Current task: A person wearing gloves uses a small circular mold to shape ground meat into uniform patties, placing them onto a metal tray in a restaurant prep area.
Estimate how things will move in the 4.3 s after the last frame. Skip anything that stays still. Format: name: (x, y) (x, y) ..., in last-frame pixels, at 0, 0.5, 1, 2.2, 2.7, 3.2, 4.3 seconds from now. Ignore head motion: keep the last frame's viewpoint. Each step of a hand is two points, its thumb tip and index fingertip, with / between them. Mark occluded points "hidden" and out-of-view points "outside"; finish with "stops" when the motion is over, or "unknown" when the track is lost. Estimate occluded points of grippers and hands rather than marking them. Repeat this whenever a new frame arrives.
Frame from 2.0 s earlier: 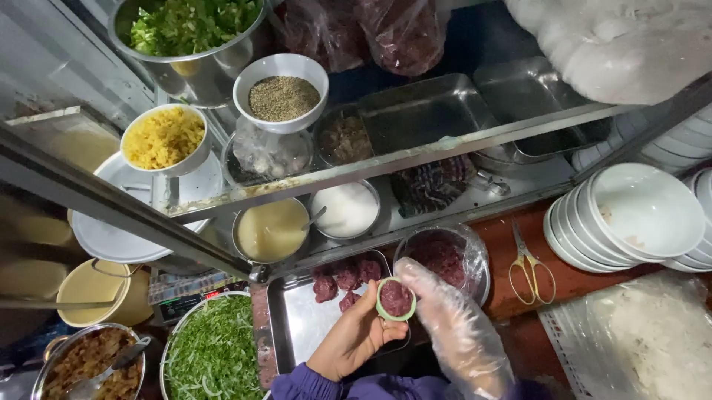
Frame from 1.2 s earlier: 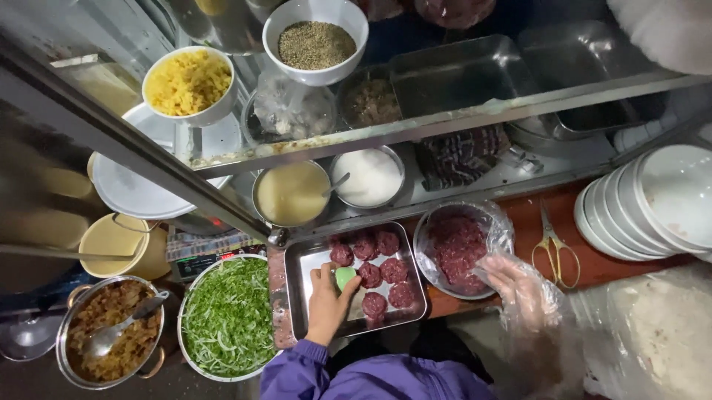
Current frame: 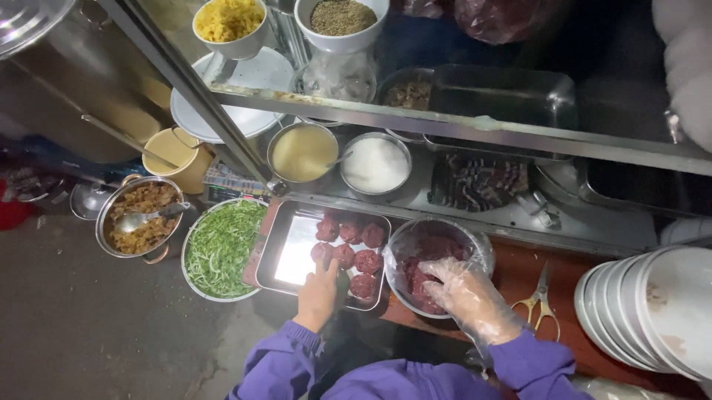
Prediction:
small green circular mold: (340, 284) (313, 271) (279, 267) (369, 248) (367, 263) (377, 282) (413, 276)
round ground meat patty: (336, 281) (336, 281) hidden hidden (366, 269) (375, 288) (409, 281)
left hand: (327, 284)/(335, 264) (326, 284)/(315, 260) (265, 259)/(282, 253) (363, 232)/(386, 236) (355, 249)/(372, 245) (367, 272)/(381, 258) (411, 290)/(413, 256)
right hand: (427, 284)/(423, 265) (404, 290)/(381, 275) (309, 281)/(329, 283) (362, 294)/(365, 239) (472, 232)/(460, 214) (419, 229)/(417, 242) (466, 231)/(467, 225)

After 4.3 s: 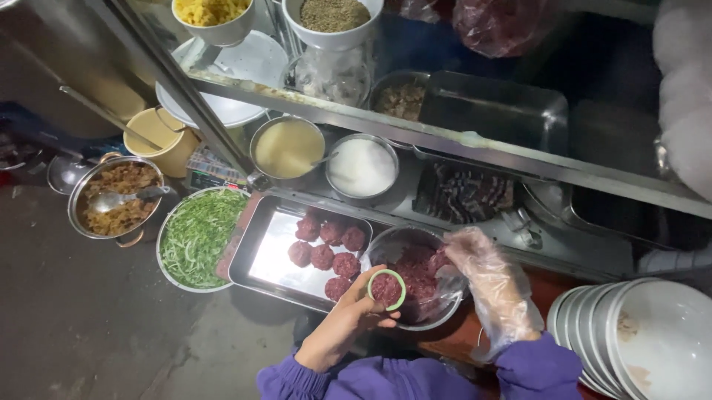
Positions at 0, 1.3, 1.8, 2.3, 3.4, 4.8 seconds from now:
small green circular mold: (386, 290) (384, 291) (386, 292) (383, 288) (313, 272) (329, 282)
round ground meat patty: (385, 290) (384, 290) (387, 291) (383, 287) (314, 278) (311, 286)
left hand: (383, 305)/(389, 268) (383, 296)/(394, 272) (383, 297)/(393, 273) (371, 292)/(389, 266) (318, 285)/(304, 261) (340, 296)/(331, 269)
right hand: (445, 249)/(446, 242) (401, 276)/(389, 259) (430, 263)/(418, 250) (434, 288)/(394, 264) unknown

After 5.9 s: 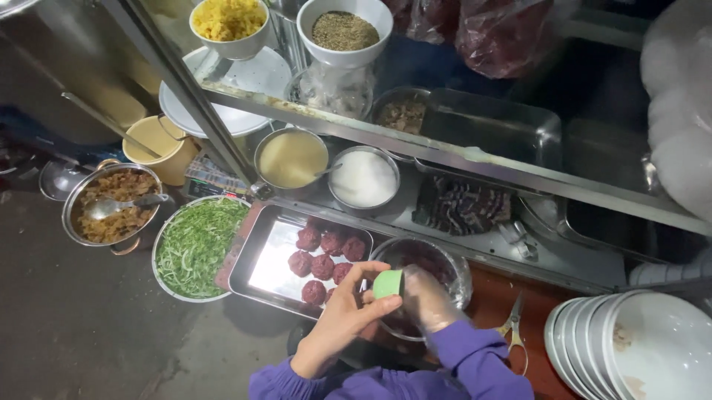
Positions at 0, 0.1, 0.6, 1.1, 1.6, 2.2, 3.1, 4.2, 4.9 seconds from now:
small green circular mold: (388, 284) (386, 283) (408, 276) (410, 279) (401, 283) (375, 281) (397, 284) (397, 281) (373, 277)
round ground meat patty: hidden (411, 277) (431, 267) (411, 278) (402, 283) (375, 280) (399, 283) (397, 280) (373, 276)
left hand: (396, 300)/(389, 273) (395, 298)/(388, 270) (404, 273)/(400, 256) (397, 273)/(405, 260) (389, 278)/(398, 263) (374, 287)/(375, 263) (395, 294)/(403, 269) (382, 280)/(399, 265) (361, 286)/(370, 253)
right hand: (401, 278)/(388, 286) (405, 292)/(395, 280) (430, 274)/(421, 257) (422, 283)/(409, 263) (409, 286)/(401, 272) (398, 281)/(388, 281) (416, 284)/(413, 262) (419, 307)/(408, 270) (391, 290)/(389, 294)

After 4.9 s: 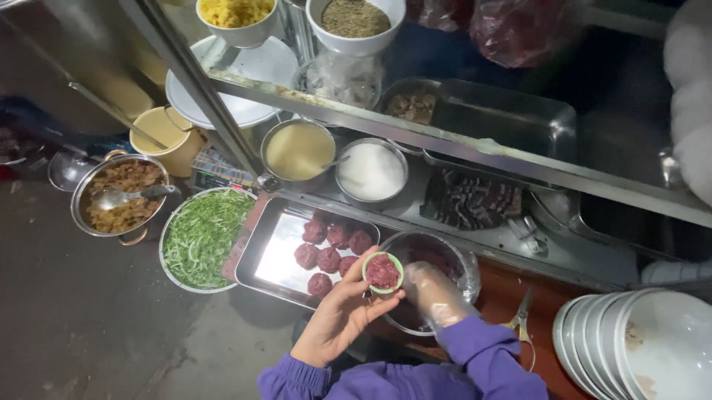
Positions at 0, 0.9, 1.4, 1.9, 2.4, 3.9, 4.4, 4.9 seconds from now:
small green circular mold: (383, 272) (403, 289) (403, 283) (404, 287) (400, 282) (400, 281) (363, 287) (299, 277)
round ground meat patty: (383, 271) (405, 288) (403, 282) (405, 285) (400, 280) (400, 281) (363, 287) hidden
left hand: (371, 282)/(380, 248) (405, 303)/(412, 265) (391, 286)/(407, 259) (393, 283)/(406, 259) (388, 277)/(405, 258) (389, 286)/(406, 258) (351, 291)/(365, 262) (292, 281)/(295, 256)
right hand: (399, 285)/(397, 290) (417, 278)/(422, 272) (423, 285)/(420, 266) (409, 283)/(397, 268) (455, 272)/(455, 253) (417, 307)/(414, 262) (412, 313)/(396, 273) (480, 357)/(470, 324)

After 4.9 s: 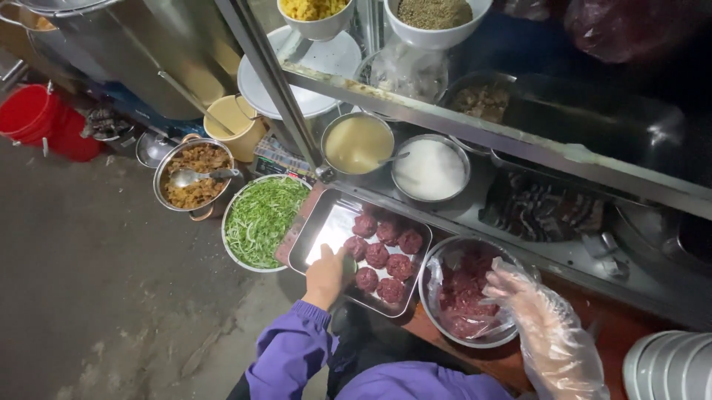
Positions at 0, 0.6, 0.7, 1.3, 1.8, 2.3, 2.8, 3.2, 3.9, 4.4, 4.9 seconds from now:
small green circular mold: (348, 268) (337, 263) (344, 264) (344, 269) (315, 251) (390, 295) (441, 323) (440, 328) (473, 284) (477, 295) (471, 297)
round ground meat patty: hidden hidden hidden hidden hidden hidden (448, 277) (463, 277) (495, 286) (481, 296) (479, 295)
left hand: (342, 271)/(346, 247) (346, 275)/(336, 251) (352, 278)/(342, 254) (352, 274)/(336, 255) (328, 260)/(322, 239) (395, 308)/(402, 282) (449, 322)/(411, 268) (442, 325)/(426, 275) (476, 284)/(477, 267) (471, 289)/(487, 273) (476, 292)/(480, 278)
right hand: (537, 379)/(529, 342) (497, 283)/(484, 266) (495, 281)/(481, 261) (507, 281)/(489, 272) (475, 284)/(467, 264) (466, 274)/(455, 266) (448, 288)/(452, 263) (474, 281)/(469, 264) (491, 301)/(486, 258) (486, 295)/(478, 282) (482, 305)/(481, 278)

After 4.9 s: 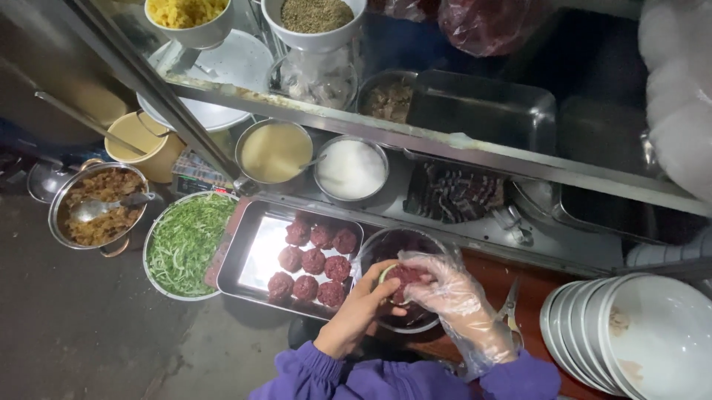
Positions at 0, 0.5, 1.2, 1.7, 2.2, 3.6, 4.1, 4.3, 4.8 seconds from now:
small green circular mold: (396, 284) (390, 289) (387, 288) (390, 280) (395, 277) (381, 282) (242, 234) (258, 229) (253, 211)
round ground meat patty: (403, 281) (391, 286) (388, 284) (389, 280) (395, 276) hidden (258, 232) (260, 231) (263, 229)
left hand: (399, 279)/(403, 265) (388, 283)/(394, 269) (389, 297)/(391, 265) (385, 286)/(392, 255) (387, 280)/(396, 252) (382, 268)/(396, 250) (249, 233)/(254, 219) (268, 229)/(259, 214) (262, 219)/(249, 200)
right hand: (407, 291)/(403, 265) (452, 279)/(453, 272) (403, 298)/(405, 251) (407, 289)/(393, 263) (428, 267)/(419, 252) (376, 307)/(382, 260) (444, 291)/(435, 244) (452, 290)/(446, 257) (448, 296)/(442, 264)

